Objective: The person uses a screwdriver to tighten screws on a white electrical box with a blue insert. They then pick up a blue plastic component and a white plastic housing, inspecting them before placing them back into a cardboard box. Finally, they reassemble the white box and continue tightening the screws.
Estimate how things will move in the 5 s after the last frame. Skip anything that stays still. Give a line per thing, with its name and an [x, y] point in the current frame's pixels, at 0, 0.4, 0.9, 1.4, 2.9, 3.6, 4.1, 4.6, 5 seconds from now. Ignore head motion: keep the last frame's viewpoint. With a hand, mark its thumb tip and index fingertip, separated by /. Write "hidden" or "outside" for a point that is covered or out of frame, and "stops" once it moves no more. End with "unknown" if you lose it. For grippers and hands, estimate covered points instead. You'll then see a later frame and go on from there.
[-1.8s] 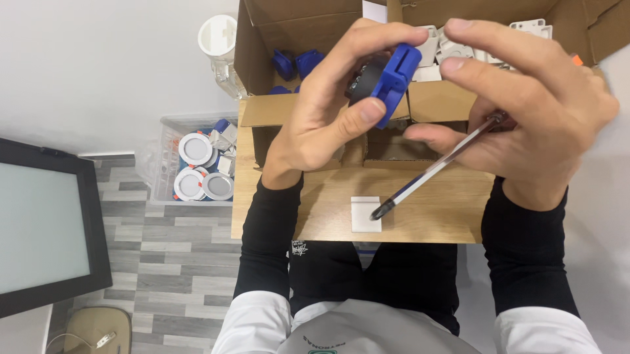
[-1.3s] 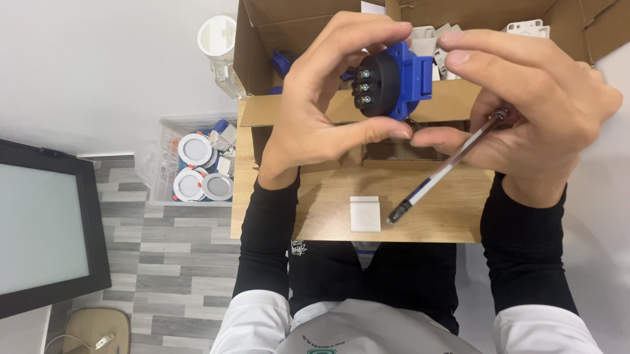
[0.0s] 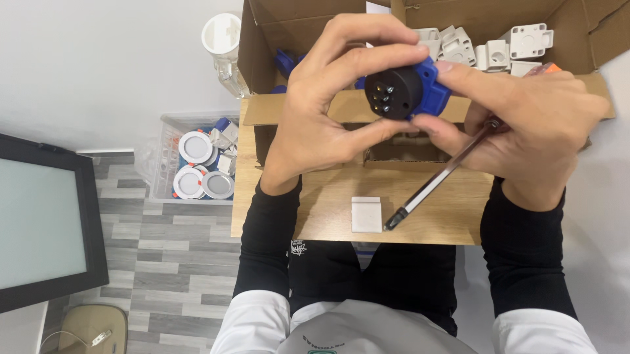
orange-handled screwdriver: [486, 130] [480, 131] [488, 131] [477, 136] [479, 122] [480, 127] [476, 123] [417, 173] [384, 207]
blue socket insert with black back: [407, 90] [399, 79] [408, 77] [397, 73] [400, 65] [392, 63] [354, 61] [268, 52] [291, 26]
left hand: [421, 112]/[420, 52] [396, 94]/[411, 20] [410, 110]/[415, 45] [398, 92]/[412, 20] [413, 92]/[404, 27] [399, 91]/[400, 24] [383, 85]/[372, 20] [244, 42]/[253, 11] [301, 28]/[268, 8]
right hand: [418, 113]/[447, 68] [433, 86]/[436, 76] [427, 107]/[454, 44] [439, 84]/[431, 91] [424, 84]/[445, 48] [431, 101]/[455, 49] [416, 90]/[434, 51] [367, 166]/[363, 137] [376, 206]/[358, 206]

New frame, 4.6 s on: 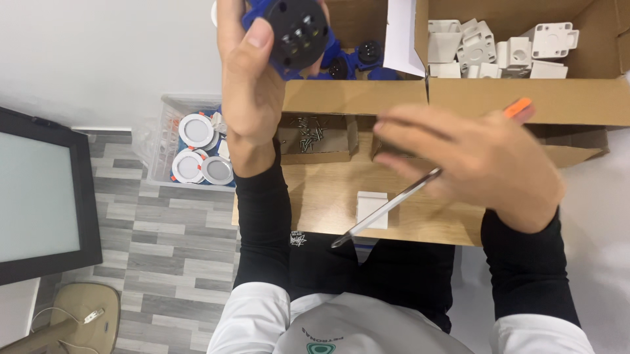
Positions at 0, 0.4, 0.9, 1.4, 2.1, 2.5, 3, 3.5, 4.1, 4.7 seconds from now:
orange-handled screwdriver: [435, 173] [391, 205] [384, 204] [384, 197] [497, 146] [506, 145] [507, 143] [512, 154] [510, 154] [503, 160]
blue socket insert with black back: [292, 34] [318, 7] [319, 42] hidden hidden hidden hidden hidden hidden hidden
white plastic housing: [372, 209] [372, 209] [365, 217] [368, 214] [474, 102] [475, 97] [488, 90] [502, 108] [491, 117] [493, 113]
left hand: [269, 22]/outside [328, 10]/outside [341, 31]/[311, 35] [356, 19]/outside [416, 79]/[422, 50] [434, 134]/[440, 38] [453, 166]/[451, 36] [415, 147]/[460, 56] [402, 145]/[447, 78] [397, 145]/[447, 86]
right hand: [382, 163]/[381, 132] [384, 203]/[366, 202] [371, 236]/[368, 207] [377, 220]/[367, 201] [433, 126]/[459, 66] [436, 115]/[470, 64] [430, 148]/[494, 72] [445, 170]/[536, 84] [450, 165]/[524, 105] [459, 133]/[510, 114]

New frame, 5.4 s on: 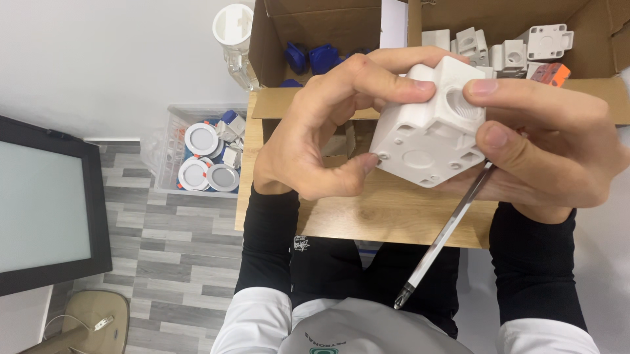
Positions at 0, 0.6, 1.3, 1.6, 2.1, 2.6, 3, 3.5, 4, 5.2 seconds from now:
orange-handled screwdriver: [488, 167] [484, 172] [484, 178] [483, 178] [483, 178] [483, 173] [492, 155] [495, 144] [501, 138] [502, 141]
white plastic housing: [431, 122] [430, 120] [430, 122] [430, 122] [429, 121] [426, 118] [433, 103] [415, 57] [440, 59] [438, 79]
left hand: [379, 153]/[422, 97] [388, 151]/[421, 104] [380, 160]/[425, 113] [380, 158]/[426, 113] [382, 157]/[425, 110] [379, 152]/[420, 104] [394, 143]/[425, 77] [409, 107]/[401, 22] [418, 82]/[432, 60] [415, 109]/[402, 63]
right hand: [462, 131]/[492, 120] [476, 131]/[487, 124] [496, 130]/[485, 134] [499, 136]/[485, 136] [496, 134]/[484, 134] [476, 126]/[481, 125] [421, 133]/[490, 103] [424, 125]/[477, 65] [431, 107]/[525, 52] [437, 104]/[516, 70]

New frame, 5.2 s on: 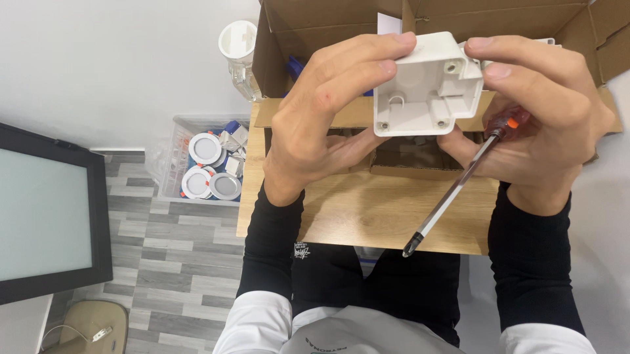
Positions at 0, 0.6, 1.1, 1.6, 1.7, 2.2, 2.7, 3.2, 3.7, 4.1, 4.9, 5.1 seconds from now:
orange-handled screwdriver: [489, 143] [490, 144] [491, 145] [491, 145] [491, 146] [490, 144] [523, 123] [627, 63] hidden hidden [468, 193] [445, 206]
white plastic housing: [426, 86] [430, 90] [433, 92] [434, 93] [434, 93] [429, 94] [453, 54] [520, 66] [562, 74] [551, 72] stops
left hand: [405, 113]/[391, 70] [405, 116]/[381, 82] [408, 122]/[385, 79] [410, 119]/[386, 78] [410, 120]/[386, 78] [412, 128]/[386, 74] [421, 80]/[412, 28] [410, 97]/[420, 76] [423, 122]/[425, 116] [399, 118]/[401, 112] [246, 174]/[229, 160] [252, 176]/[241, 172]
right hand: [428, 109]/[498, 77] [429, 112]/[501, 81] [426, 120]/[506, 86] [425, 123]/[507, 84] [424, 122]/[508, 85] [425, 119]/[503, 80] [463, 76]/[496, 64] [603, 44]/outside outside outside [446, 186]/[434, 186] [429, 203]/[417, 204]

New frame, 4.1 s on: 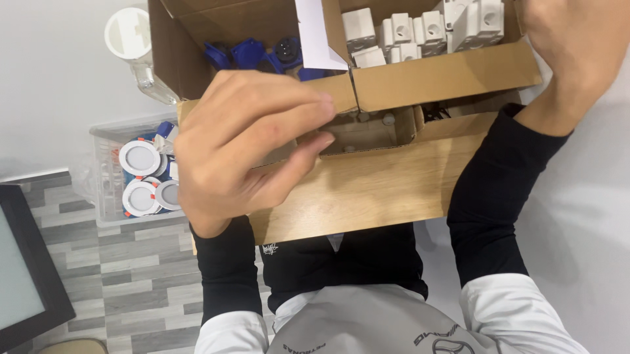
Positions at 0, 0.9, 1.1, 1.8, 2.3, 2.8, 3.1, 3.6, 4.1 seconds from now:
orange-handled screwdriver: hidden [416, 165] [399, 178] [438, 173] [442, 169] stops
white electrical box with blue insert: hidden hidden hidden [192, 170] [159, 189] [218, 229] [326, 218] [356, 208] [360, 208]
small white threaded cap: hidden hidden hidden hidden hidden hidden [319, 221] [348, 208] [352, 207]
left hand: [324, 119]/[325, 113] [194, 177]/[171, 166] [203, 177]/[190, 174] [206, 166]/[193, 158] [155, 187]/[141, 189] [233, 243]/[206, 218] [349, 236]/[332, 206] [356, 208]/[361, 191] [361, 209]/[345, 198]
right hand: outside/[579, 15] [393, 164]/[382, 165] [382, 179]/[371, 182] [418, 173]/[405, 172] [419, 168]/[411, 169] [422, 180]/[421, 182] [426, 184]/[425, 185] [360, 224]/[365, 184] [349, 215]/[356, 187]

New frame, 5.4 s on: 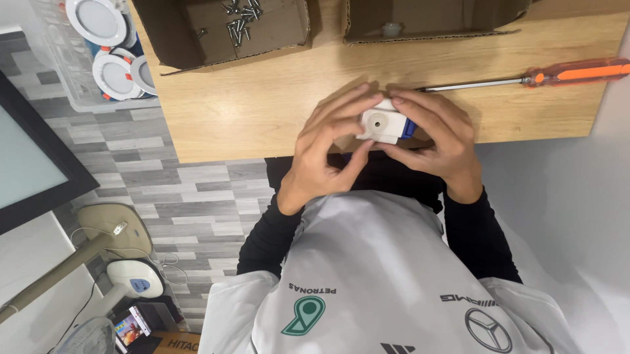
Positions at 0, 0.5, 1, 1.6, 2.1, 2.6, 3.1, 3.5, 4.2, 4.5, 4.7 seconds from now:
orange-handled screwdriver: [522, 81] [522, 81] [522, 81] [522, 81] [522, 81] [514, 78] [523, 115] [536, 144] [525, 159] [531, 164] [522, 165]
small white threaded cap: [377, 123] [376, 117] [365, 75] [349, 16] [349, 16] [349, 16] [349, 16] hidden hidden hidden hidden
left hand: [376, 136]/[373, 131] [389, 144]/[397, 121] [387, 127]/[398, 115] [421, 155]/[447, 162] [415, 272]/[427, 268] [375, 249]/[397, 238] [360, 268]/[389, 244] [390, 267]/[414, 258] [360, 277]/[394, 255] [378, 257]/[402, 244] [361, 261]/[389, 239]
right hand: [375, 134]/[392, 99] [379, 136]/[396, 101] [375, 136]/[392, 101] [400, 129]/[397, 103] [470, 118]/[479, 95] [551, 86]/[556, 67] [566, 139]/[588, 130] [607, 170]/[573, 155] [583, 178]/[552, 164] [591, 182]/[550, 169] [581, 183]/[559, 159]

